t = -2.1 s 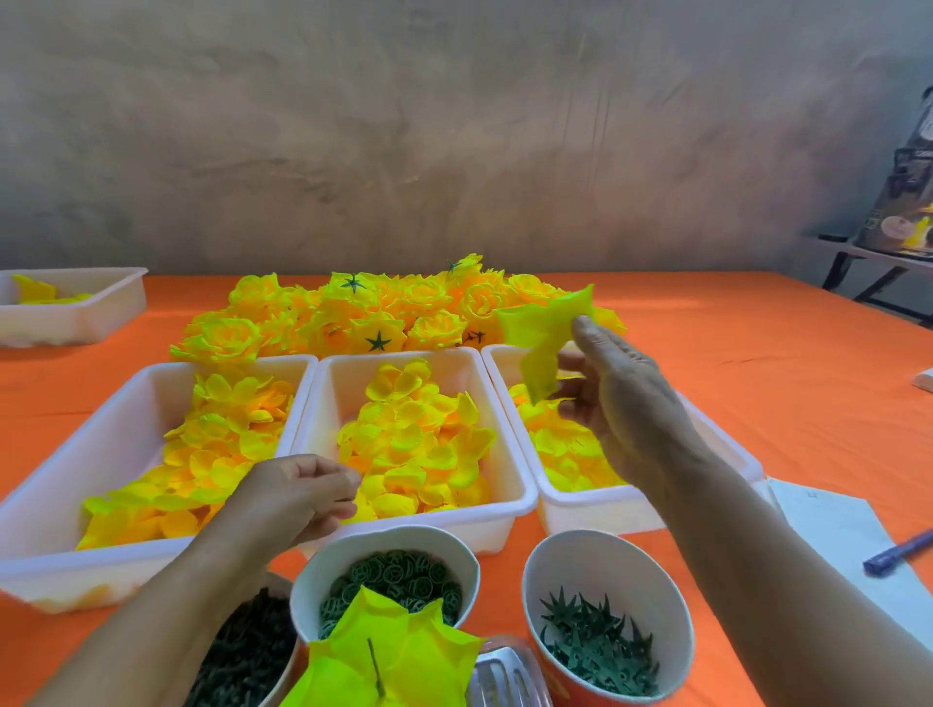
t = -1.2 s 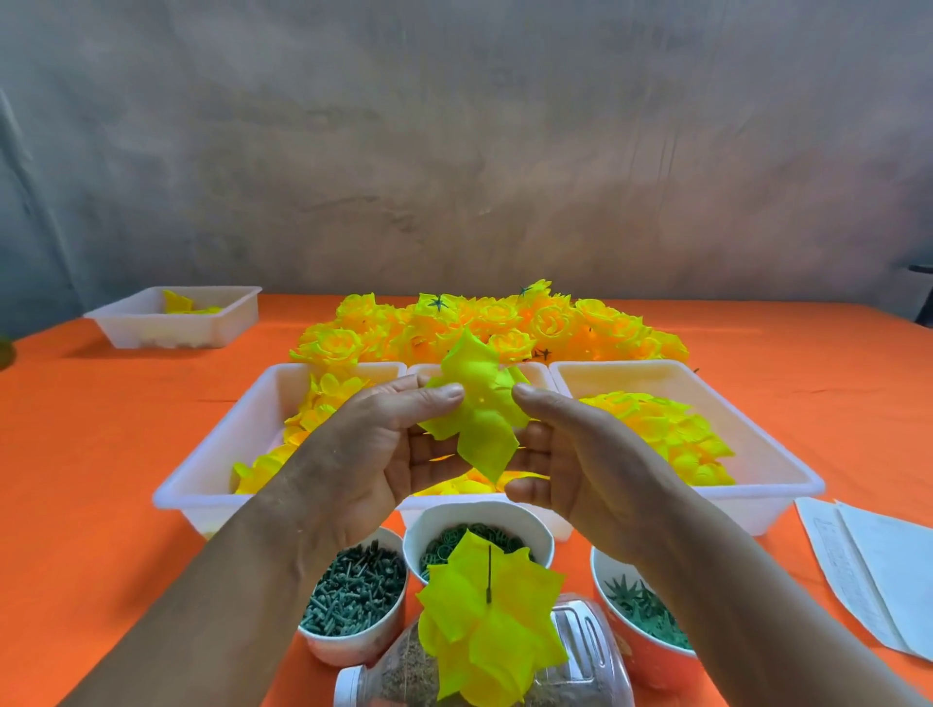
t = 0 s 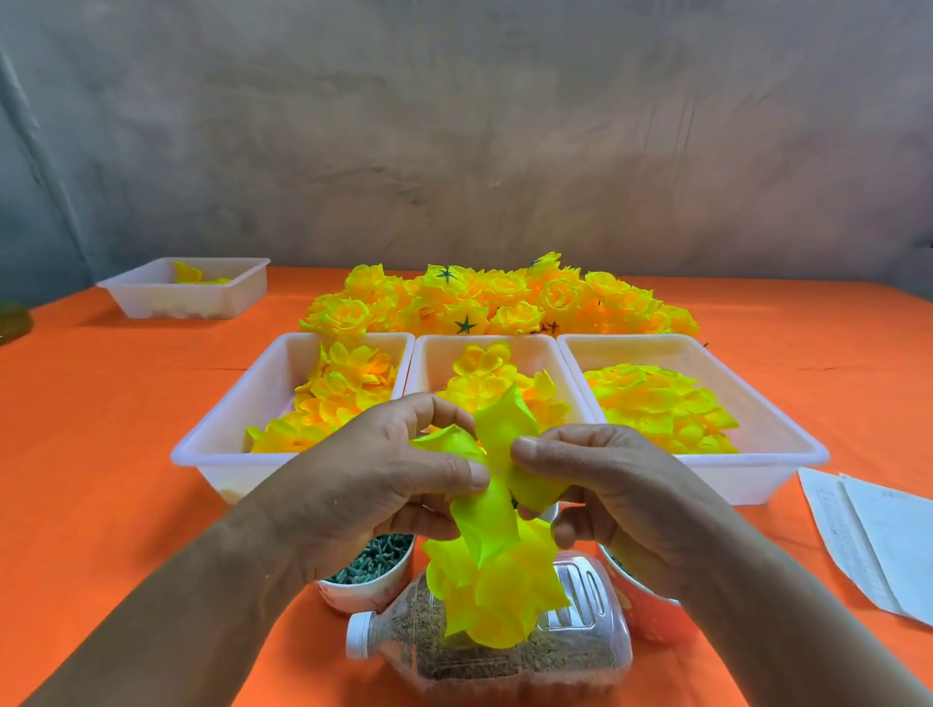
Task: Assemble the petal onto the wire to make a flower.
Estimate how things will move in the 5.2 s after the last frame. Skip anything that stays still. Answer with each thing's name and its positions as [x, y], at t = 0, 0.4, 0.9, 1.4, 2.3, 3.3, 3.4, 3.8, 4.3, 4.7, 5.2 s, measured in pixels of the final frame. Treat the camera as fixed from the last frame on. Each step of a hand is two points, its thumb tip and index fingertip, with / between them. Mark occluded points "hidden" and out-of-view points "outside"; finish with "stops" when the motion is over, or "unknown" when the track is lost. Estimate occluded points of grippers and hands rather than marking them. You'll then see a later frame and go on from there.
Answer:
yellow fabric petal layer: [496, 469] [497, 495] [496, 503] [496, 512] [495, 515] [495, 517] [496, 517] [495, 519] [492, 549] [492, 556] [490, 558]
left hand: [493, 481]/[491, 433] [488, 493]/[499, 423] [495, 516]/[511, 470] [500, 523]/[513, 463] [491, 524]/[513, 473] [500, 512]/[509, 473] [497, 515]/[509, 473] [495, 522]/[509, 481] [484, 533]/[504, 504] [482, 539]/[502, 507] [481, 544]/[497, 514]
right hand: [513, 460]/[516, 485] [506, 482]/[515, 507] [505, 483]/[512, 505] [510, 483]/[509, 508] [505, 488]/[515, 517] [503, 486]/[511, 513] [503, 488]/[511, 512] [504, 489]/[515, 519] [497, 508]/[515, 544] [498, 511]/[518, 554] [504, 521]/[524, 570]

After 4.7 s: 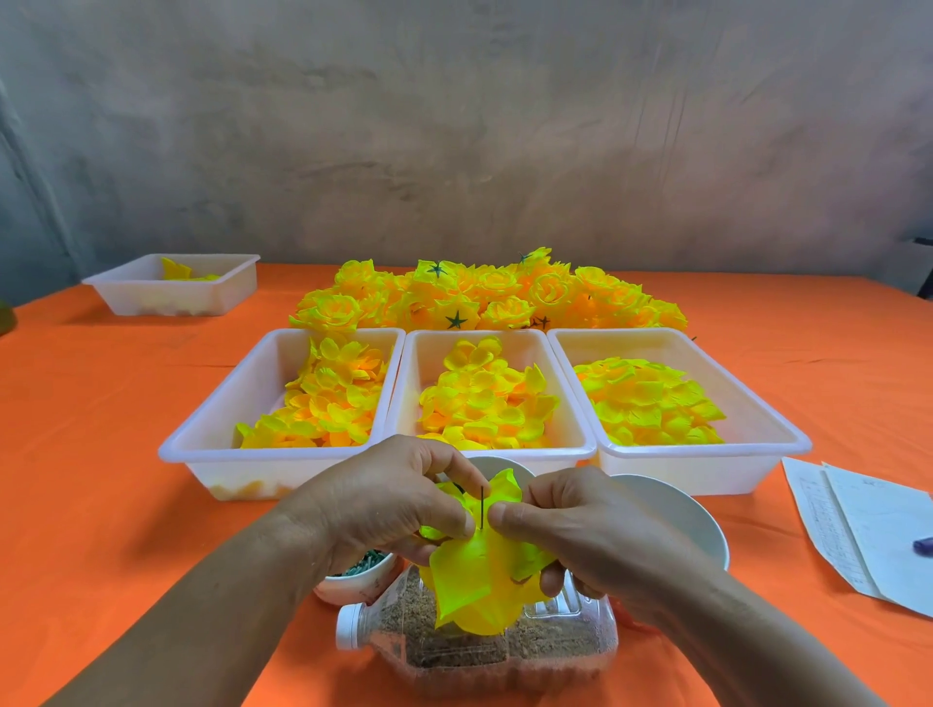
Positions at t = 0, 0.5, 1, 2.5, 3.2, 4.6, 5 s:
yellow fabric petal layer: [480, 545] [478, 547] [477, 555] [497, 554] [496, 549] stops
yellow fabric rose: [488, 598] [488, 598] [488, 598] [492, 575] [495, 570] stops
green star-shaped calyx: hidden hidden hidden hidden [616, 493] [474, 482] [472, 492]
left hand: [470, 528]/[490, 497] [469, 534]/[486, 504] [469, 548]/[478, 518] [533, 581]/[526, 542] [533, 572]/[525, 542] [524, 562]/[536, 510] [526, 564]/[520, 523]
right hand: [486, 501]/[506, 543] [492, 511]/[512, 558] [495, 523]/[525, 570] [607, 527]/[609, 498] [610, 480]/[625, 490] [462, 516]/[459, 448] [480, 486]/[466, 448]

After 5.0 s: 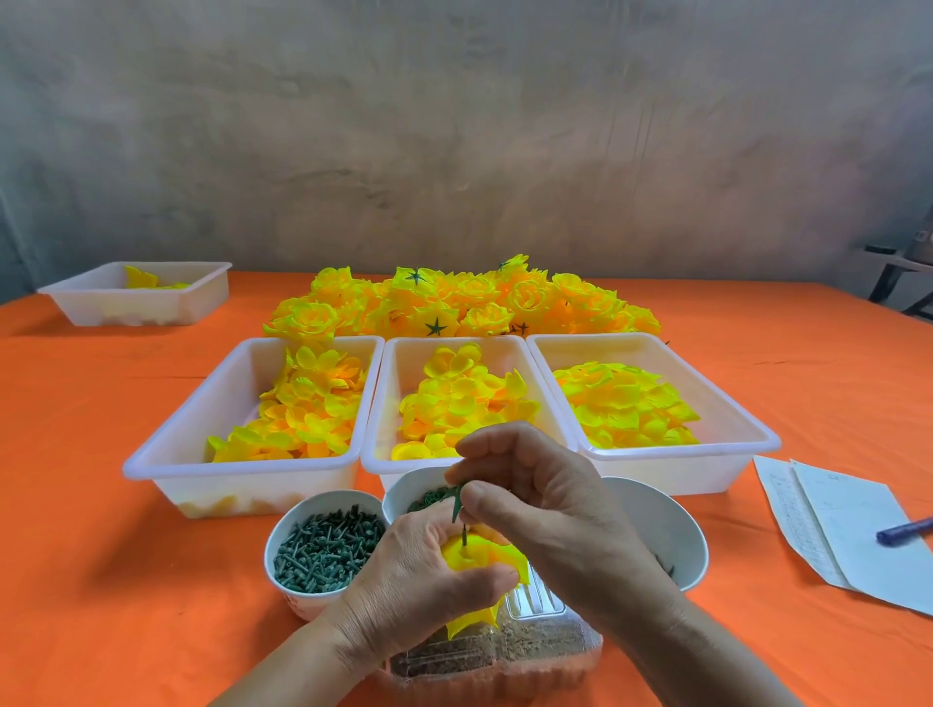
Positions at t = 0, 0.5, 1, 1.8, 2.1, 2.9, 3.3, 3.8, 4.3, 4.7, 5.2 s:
yellow fabric petal layer: [478, 555] [460, 554] [458, 555] [460, 557] [453, 561] [455, 572] [454, 576] stops
yellow fabric rose: [478, 576] [471, 576] [467, 580] [469, 582] stops
green star-shaped calyx: [458, 499] [463, 529] [458, 544] [456, 545] [466, 544] [470, 552] [470, 562] stops
left hand: [512, 570]/[505, 529] [512, 569]/[528, 522] [511, 572]/[525, 516] [518, 580]/[518, 525] [476, 580]/[480, 461] [476, 545]/[471, 529] [475, 559]/[472, 538] [469, 553]/[466, 547] [477, 559]/[467, 541] [472, 547]/[464, 538] [461, 557]/[464, 543]
right hand: [465, 492]/[450, 454] [473, 543]/[452, 495] [462, 527]/[453, 536] [458, 532]/[451, 540] [467, 527]/[447, 509] [465, 527]/[464, 531] [462, 537]/[463, 542] [469, 537]/[480, 546] [472, 535]/[480, 546] [468, 532]/[467, 545] [464, 550]/[468, 539]

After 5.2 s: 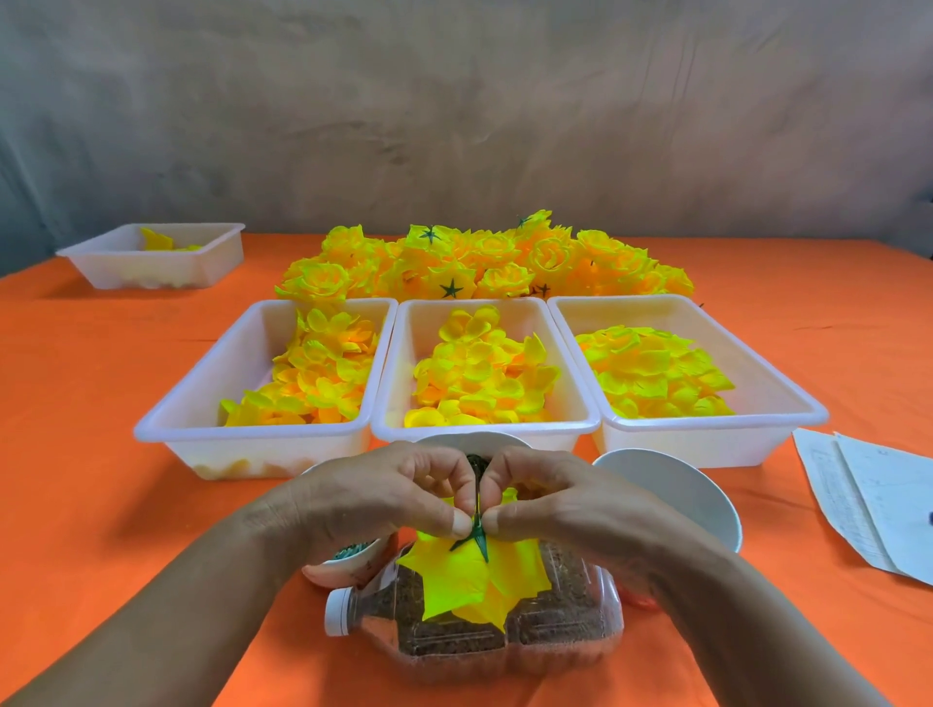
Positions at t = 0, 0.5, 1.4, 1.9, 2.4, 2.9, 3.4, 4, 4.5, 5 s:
yellow fabric petal layer: [462, 558] [465, 558] [455, 561] [455, 556] [459, 551] [456, 521] hidden hidden hidden hidden
yellow fabric rose: [475, 566] [477, 564] [471, 568] [472, 566] [473, 560] [473, 532] [505, 273] [553, 320] [542, 336] [547, 335]
green star-shaped calyx: [475, 535] [476, 533] [465, 544] [469, 532] [471, 533] [471, 500] [547, 283] hidden hidden hidden
left hand: [471, 534]/[474, 518] [470, 537]/[473, 516] [432, 515]/[452, 485] [437, 507]/[453, 486] [431, 485]/[441, 469] [411, 500]/[437, 474] [422, 487]/[434, 471] [487, 331]/[513, 328] [528, 322]/[544, 306] [521, 295]/[544, 292]
right hand: [474, 527]/[480, 515] [483, 526]/[486, 514] [457, 535]/[456, 525] [458, 546]/[455, 517] [474, 524]/[467, 514] [472, 482]/[469, 485] [545, 275]/[555, 269] [538, 346]/[504, 313] [555, 350]/[506, 314] [549, 366]/[535, 349]

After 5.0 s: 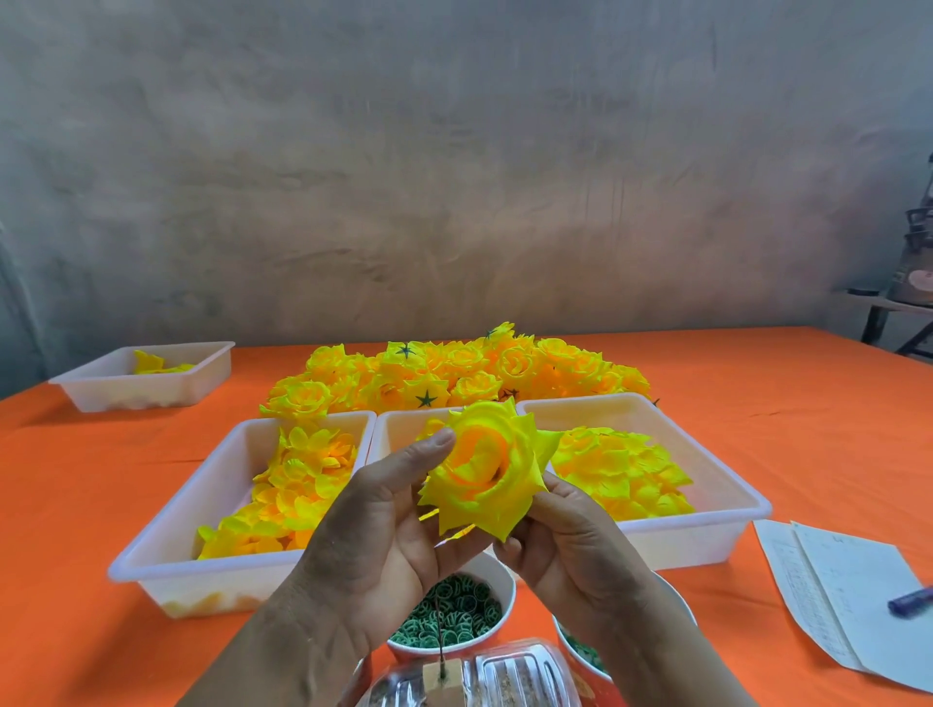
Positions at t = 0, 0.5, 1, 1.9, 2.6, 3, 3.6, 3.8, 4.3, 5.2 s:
yellow fabric rose: [488, 466] [484, 473] [509, 453] [522, 447] [518, 408] [497, 416] [479, 425] [481, 424] [480, 418] [482, 426]
left hand: [459, 441]/[485, 428] [480, 476]/[501, 456] [469, 475]/[493, 455] [436, 501]/[444, 494] [450, 492]/[444, 482] [453, 406]/[473, 414] [455, 448]/[465, 405] [451, 417]/[443, 378] [477, 430]/[482, 425] [466, 419]/[467, 415]
right hand: [493, 493]/[482, 475] [487, 493]/[478, 474] [505, 481]/[493, 473] [518, 477]/[495, 477] [520, 432]/[507, 422] [494, 438]/[472, 416] [479, 455]/[457, 421] [482, 437]/[463, 411] [480, 425]/[467, 408] [498, 421]/[488, 427]

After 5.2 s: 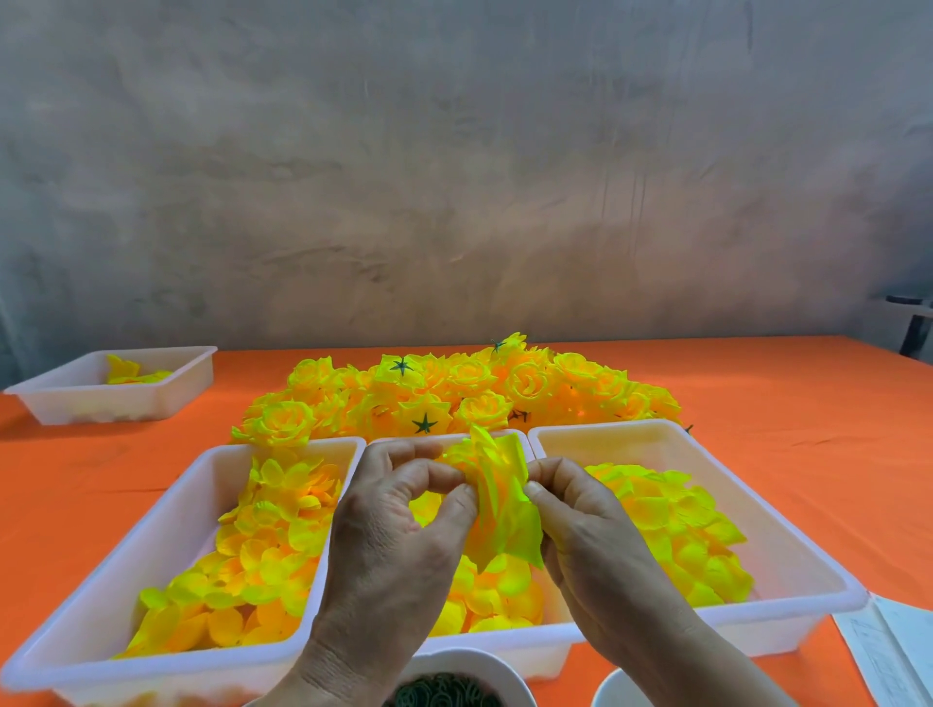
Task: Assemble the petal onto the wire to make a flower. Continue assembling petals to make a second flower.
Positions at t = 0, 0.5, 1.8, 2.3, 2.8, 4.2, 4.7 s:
yellow fabric rose: [496, 493] [499, 498] [472, 363] [454, 383] stops
left hand: [474, 488]/[476, 485] [504, 485]/[485, 492] unknown
right hand: [515, 484]/[504, 496] [524, 489]/[516, 497] [469, 378]/[467, 379] [466, 403]/[461, 406] [480, 462]/[468, 466] outside outside

